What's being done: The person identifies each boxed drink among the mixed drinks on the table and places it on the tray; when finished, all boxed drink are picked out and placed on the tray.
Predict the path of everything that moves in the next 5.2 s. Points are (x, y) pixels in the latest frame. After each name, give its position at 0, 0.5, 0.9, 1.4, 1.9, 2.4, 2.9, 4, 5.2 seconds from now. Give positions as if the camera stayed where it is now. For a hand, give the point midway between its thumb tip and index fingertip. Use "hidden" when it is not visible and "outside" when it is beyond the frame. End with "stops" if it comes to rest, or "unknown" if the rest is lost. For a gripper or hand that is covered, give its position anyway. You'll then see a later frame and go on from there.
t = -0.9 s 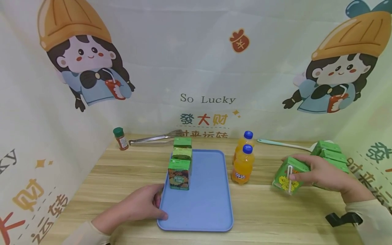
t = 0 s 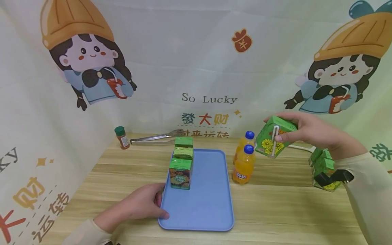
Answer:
green chrysanthemum tea carton: (275, 137) (240, 127) (222, 132) (214, 141) (210, 147) (209, 148) (209, 148) (211, 150) (211, 150)
right hand: (260, 129) (228, 122) (211, 128) (204, 137) (201, 144) (201, 145) (201, 143) (205, 137) (279, 139)

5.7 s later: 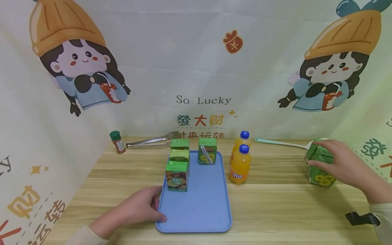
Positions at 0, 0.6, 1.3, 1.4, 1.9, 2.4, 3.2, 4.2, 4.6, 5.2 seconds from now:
green chrysanthemum tea carton: (322, 173) (322, 173) (323, 172) (323, 172) (325, 173) (325, 173) (319, 170) (274, 130) (245, 122) (215, 138)
right hand: (297, 151) (306, 159) (310, 161) (310, 162) (311, 163) (310, 164) (306, 161) (263, 123) (235, 118) (207, 136)

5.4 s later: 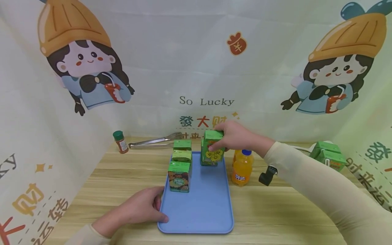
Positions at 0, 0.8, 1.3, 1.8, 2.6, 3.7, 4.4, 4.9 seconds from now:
green chrysanthemum tea carton: (214, 146) (209, 163) stops
right hand: (205, 144) (202, 159) (201, 162) (204, 159) (212, 144) (278, 137) (302, 144) (307, 150)

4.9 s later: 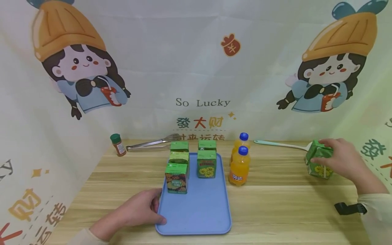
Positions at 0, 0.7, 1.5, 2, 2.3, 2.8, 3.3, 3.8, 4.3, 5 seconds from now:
green chrysanthemum tea carton: (321, 164) (320, 163) (322, 164) (323, 166) (324, 166) (324, 167) (324, 168) (318, 163) (307, 159) (262, 171)
right hand: (303, 149) (304, 154) (307, 155) (308, 155) (309, 155) (310, 156) (309, 157) (304, 153) (291, 150) (250, 161)

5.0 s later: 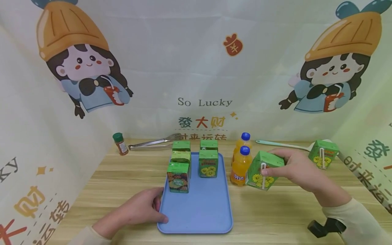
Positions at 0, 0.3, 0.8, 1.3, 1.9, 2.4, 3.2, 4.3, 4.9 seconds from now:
green chrysanthemum tea carton: (264, 171) (241, 175) (217, 177) (210, 176) stops
right hand: (252, 161) (230, 168) (206, 170) (199, 171) (199, 167) (202, 164) (229, 160) (290, 134) (299, 140)

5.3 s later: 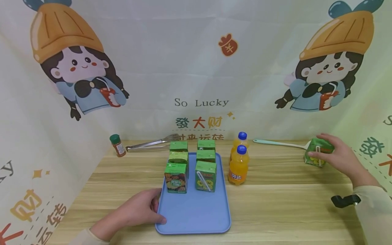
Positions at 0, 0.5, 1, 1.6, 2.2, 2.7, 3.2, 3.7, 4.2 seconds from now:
green chrysanthemum tea carton: (318, 152) (318, 153) (320, 154) (319, 156) (318, 156) (307, 148) (288, 150) (273, 159) (252, 175)
right hand: (301, 142) (301, 144) (306, 143) (309, 146) (307, 146) (295, 140) (275, 142) (259, 149) (239, 166)

